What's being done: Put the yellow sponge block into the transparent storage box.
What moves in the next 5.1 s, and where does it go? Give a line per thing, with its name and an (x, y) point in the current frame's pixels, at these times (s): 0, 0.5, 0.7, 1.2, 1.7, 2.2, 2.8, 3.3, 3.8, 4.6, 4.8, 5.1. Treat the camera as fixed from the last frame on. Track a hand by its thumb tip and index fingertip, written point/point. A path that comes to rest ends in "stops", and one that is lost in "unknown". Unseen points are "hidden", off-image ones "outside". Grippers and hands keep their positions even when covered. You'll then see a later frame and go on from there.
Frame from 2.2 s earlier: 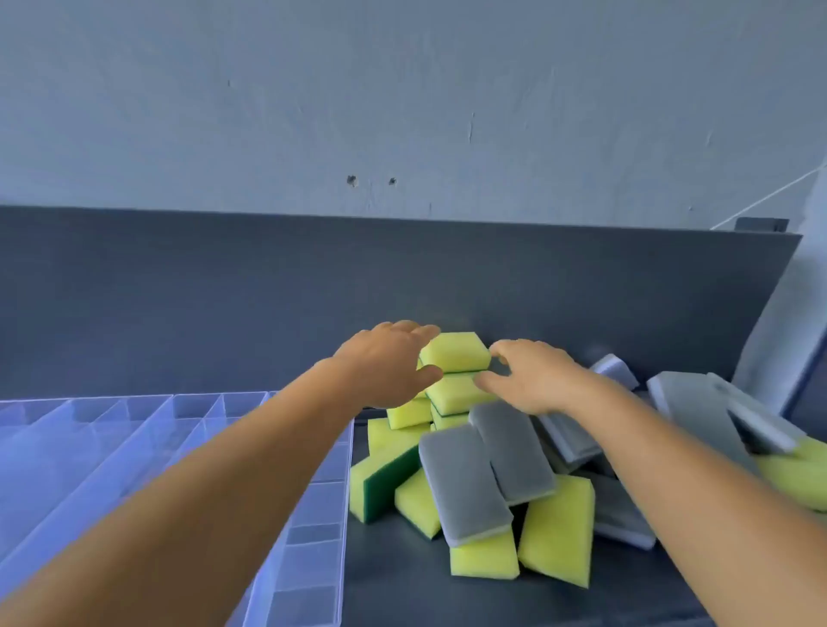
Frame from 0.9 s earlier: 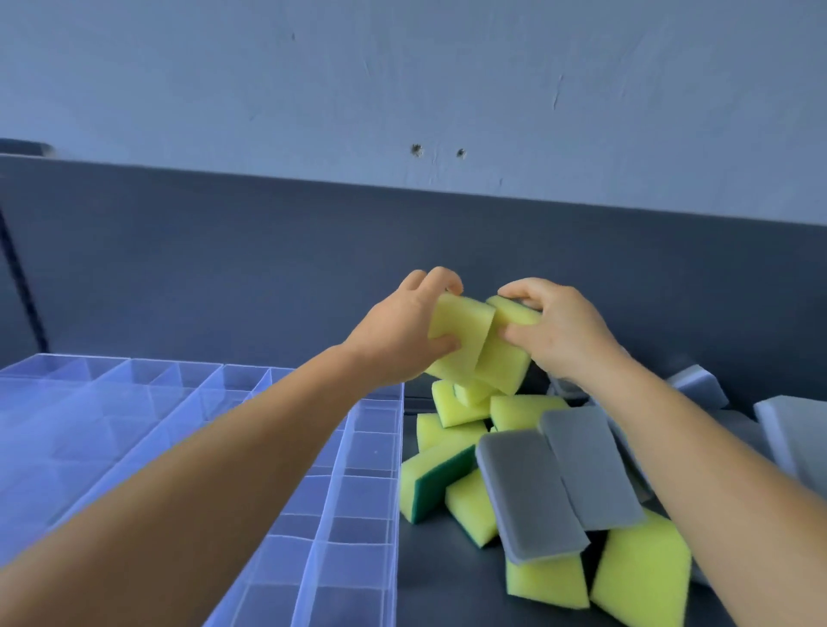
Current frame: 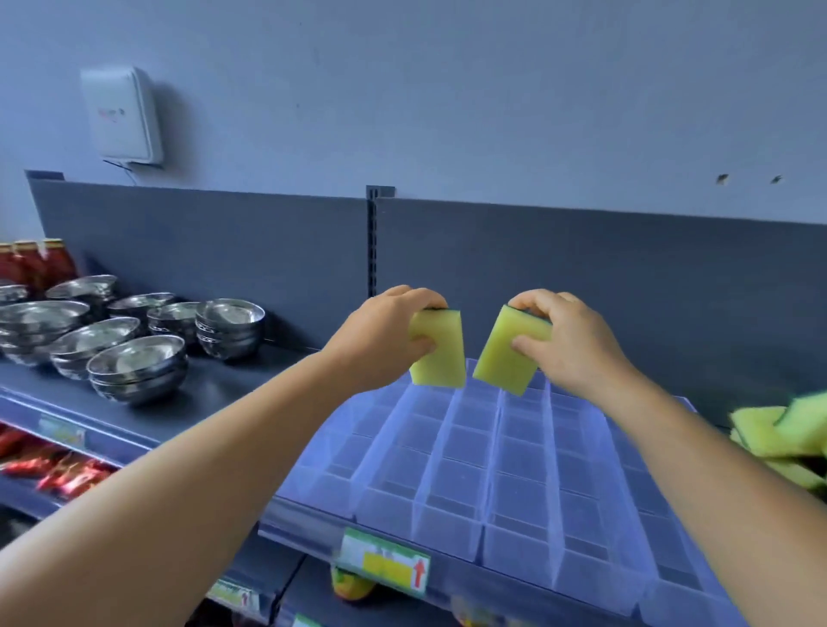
yellow sponge block: (438, 348) (364, 326) (364, 315) (379, 332) (382, 344) (385, 353) (381, 343) stops
yellow sponge block: (510, 350) (424, 330) (412, 317) (412, 335) (408, 344) (408, 356) (409, 345) stops
yellow sponge block: hidden hidden hidden hidden hidden hidden outside outside outside (813, 397) (800, 391) (771, 368)
left hand: (429, 338)/(446, 304) (351, 316)/(366, 289) (353, 305)/(366, 283) (371, 320)/(382, 299) (369, 328)/(384, 309) (374, 339)/(378, 330) (488, 358)/(499, 334) (696, 410)/(693, 377) outside (775, 399)/(826, 344) (762, 398)/(804, 353) (755, 366)/(752, 335)
right hand: (517, 337)/(506, 307) (424, 315)/(417, 290) (419, 303)/(415, 283) (414, 321)/(410, 306) (408, 331)/(406, 314) (407, 343)/(411, 327) (505, 379)/(531, 347) (728, 441)/(755, 403) outside outside outside outside

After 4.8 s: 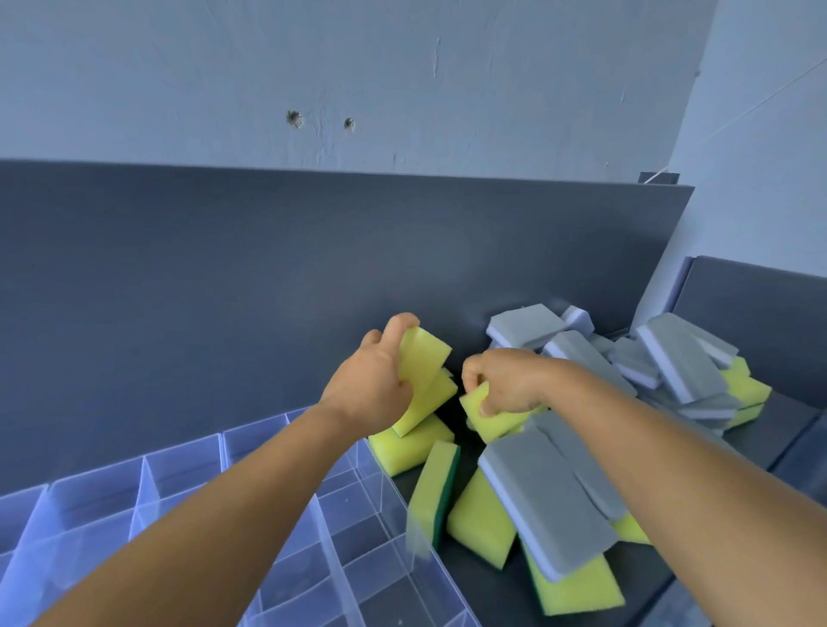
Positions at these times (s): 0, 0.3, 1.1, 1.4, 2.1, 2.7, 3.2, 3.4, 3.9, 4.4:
yellow sponge block: (421, 359) (391, 353) outside outside outside outside outside stops
yellow sponge block: (491, 411) (461, 344) (107, 486) outside outside outside outside stops
left hand: (396, 380)/(414, 320) (378, 356)/(366, 319) outside outside outside outside outside outside (18, 621)/(46, 466) (393, 455)/(372, 388)
right hand: (481, 407)/(466, 392) (455, 334)/(447, 292) (108, 458)/(84, 382) outside outside outside outside outside (105, 600)/(172, 444) (438, 446)/(440, 368)

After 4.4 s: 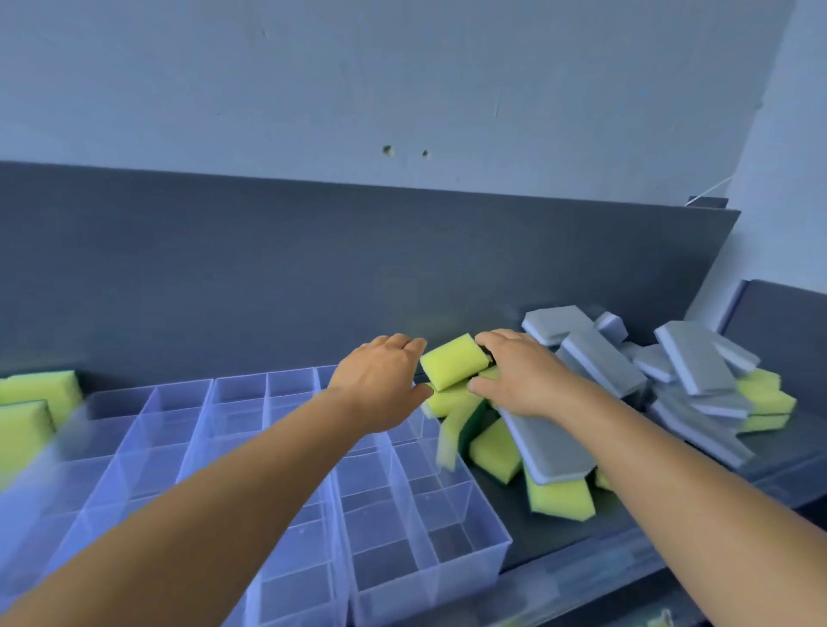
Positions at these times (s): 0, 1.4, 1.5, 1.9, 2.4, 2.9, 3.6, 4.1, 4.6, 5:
yellow sponge block: (454, 361) (450, 313) (438, 313) (335, 347) (59, 404) outside outside outside outside outside
yellow sponge block: hidden (492, 330) (485, 326) (389, 345) (136, 395) outside outside outside stops
left hand: (434, 377)/(424, 336) (449, 329)/(444, 282) (440, 329)/(433, 281) (342, 351)/(338, 302) (37, 384)/(61, 341) outside outside outside outside/(15, 407) (253, 451)/(262, 379)
right hand: (466, 378)/(474, 330) (482, 324)/(493, 287) (474, 318)/(485, 285) (373, 335)/(375, 304) (121, 374)/(120, 332) outside outside outside (6, 485)/(71, 390) (278, 453)/(308, 376)

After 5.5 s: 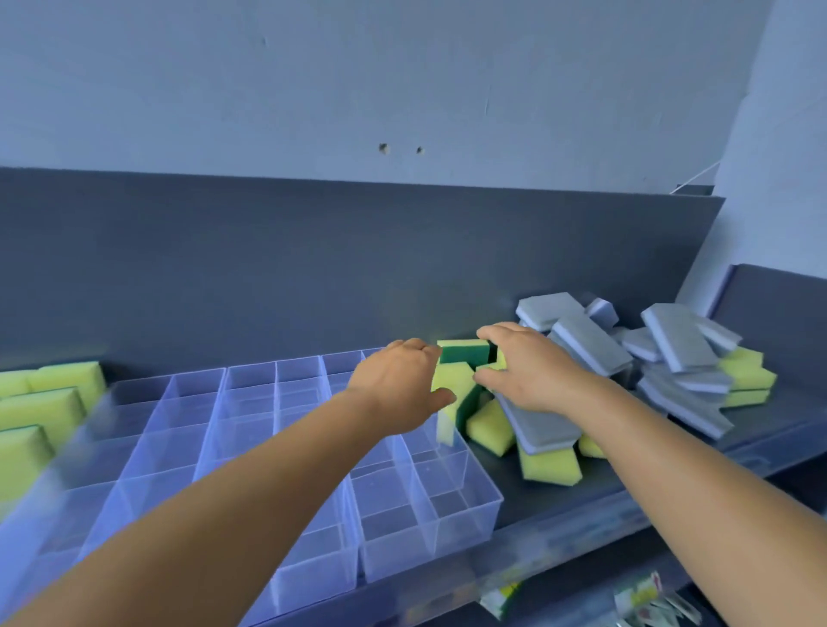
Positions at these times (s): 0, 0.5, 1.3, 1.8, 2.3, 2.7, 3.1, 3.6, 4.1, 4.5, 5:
yellow sponge block: (456, 410) (450, 411) (429, 357) (443, 329) (322, 346) (82, 428) outside outside outside outside outside
yellow sponge block: (464, 352) (464, 352) (458, 360) (450, 304) (359, 335) (159, 410) (28, 430) outside outside outside outside
left hand: (454, 385)/(435, 351) (479, 390)/(464, 366) (436, 328)/(444, 313) (420, 330)/(410, 316) (299, 342)/(297, 326) (52, 414)/(66, 382) outside outside outside outside (69, 497)/(99, 433)
right hand: (472, 368)/(475, 324) (488, 338)/(486, 316) (473, 359)/(465, 349) (456, 313)/(461, 302) (339, 349)/(360, 333) (123, 395)/(144, 358) (4, 404)/(10, 380) outside outside outside (112, 487)/(168, 399)

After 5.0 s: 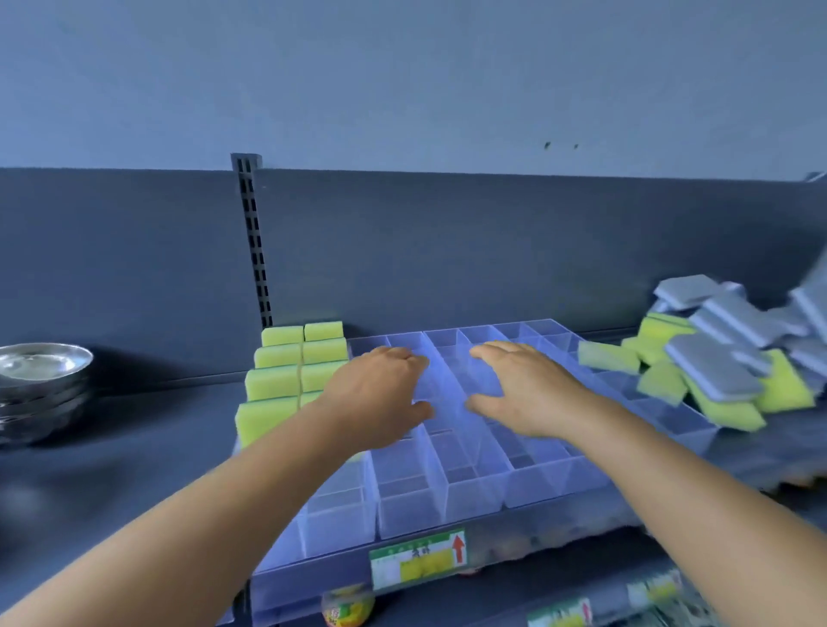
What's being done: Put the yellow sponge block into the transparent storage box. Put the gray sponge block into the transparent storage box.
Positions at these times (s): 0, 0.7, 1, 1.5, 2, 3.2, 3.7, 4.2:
gray sponge block: (712, 366) (712, 366) (712, 366) (714, 368) (690, 329) (395, 302) (373, 318) (377, 332)
gray sponge block: (752, 358) (752, 358) (752, 358) (737, 351) (736, 313) (452, 301) (412, 311) (406, 328)
left hand: (432, 397)/(423, 360) (710, 368)/(681, 340) (734, 358)/(700, 326) (721, 371)/(681, 341) (690, 317)/(664, 292) (394, 293)/(396, 266) (367, 307)/(368, 284) (363, 321)/(366, 315)
right hand: (461, 392)/(466, 338) (725, 364)/(716, 326) (764, 360)/(747, 327) (744, 357)/(734, 344) (739, 335)/(750, 314) (456, 284)/(457, 266) (418, 299)/(415, 284) (416, 315)/(409, 309)

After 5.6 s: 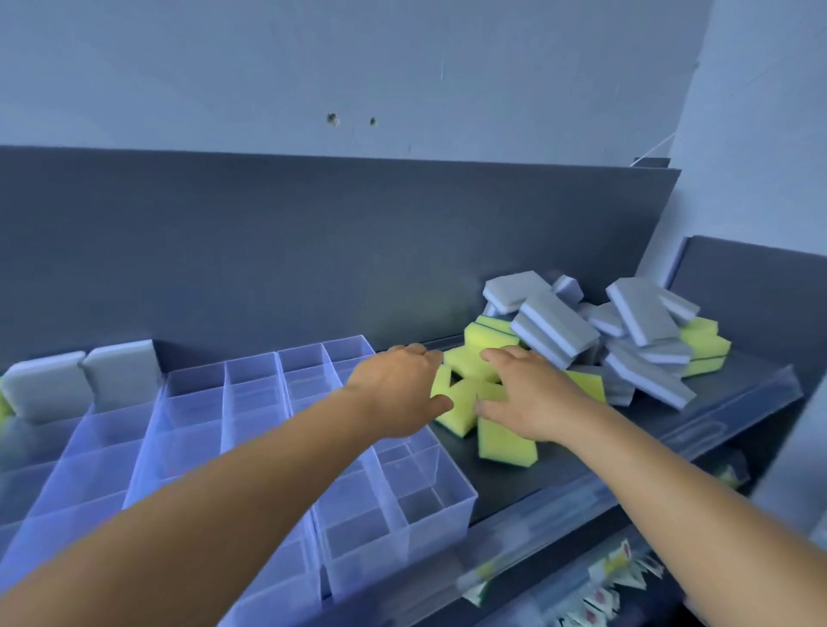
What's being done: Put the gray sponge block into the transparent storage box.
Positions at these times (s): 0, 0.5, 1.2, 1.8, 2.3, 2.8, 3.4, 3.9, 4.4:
yellow sponge block: (459, 406) (469, 398) (468, 349) (392, 337) (37, 468) outside outside outside outside
yellow sponge block: (505, 433) (501, 414) (502, 379) (444, 336) (146, 433) outside outside outside outside
left hand: (451, 393)/(437, 355) (476, 404)/(455, 396) (468, 371)/(444, 338) (399, 341)/(363, 275) (72, 441)/(50, 360) outside outside outside outside
right hand: (469, 400)/(477, 345) (502, 418)/(505, 379) (505, 387)/(503, 333) (441, 320)/(439, 295) (169, 398)/(161, 355) outside outside outside outside/(92, 492)

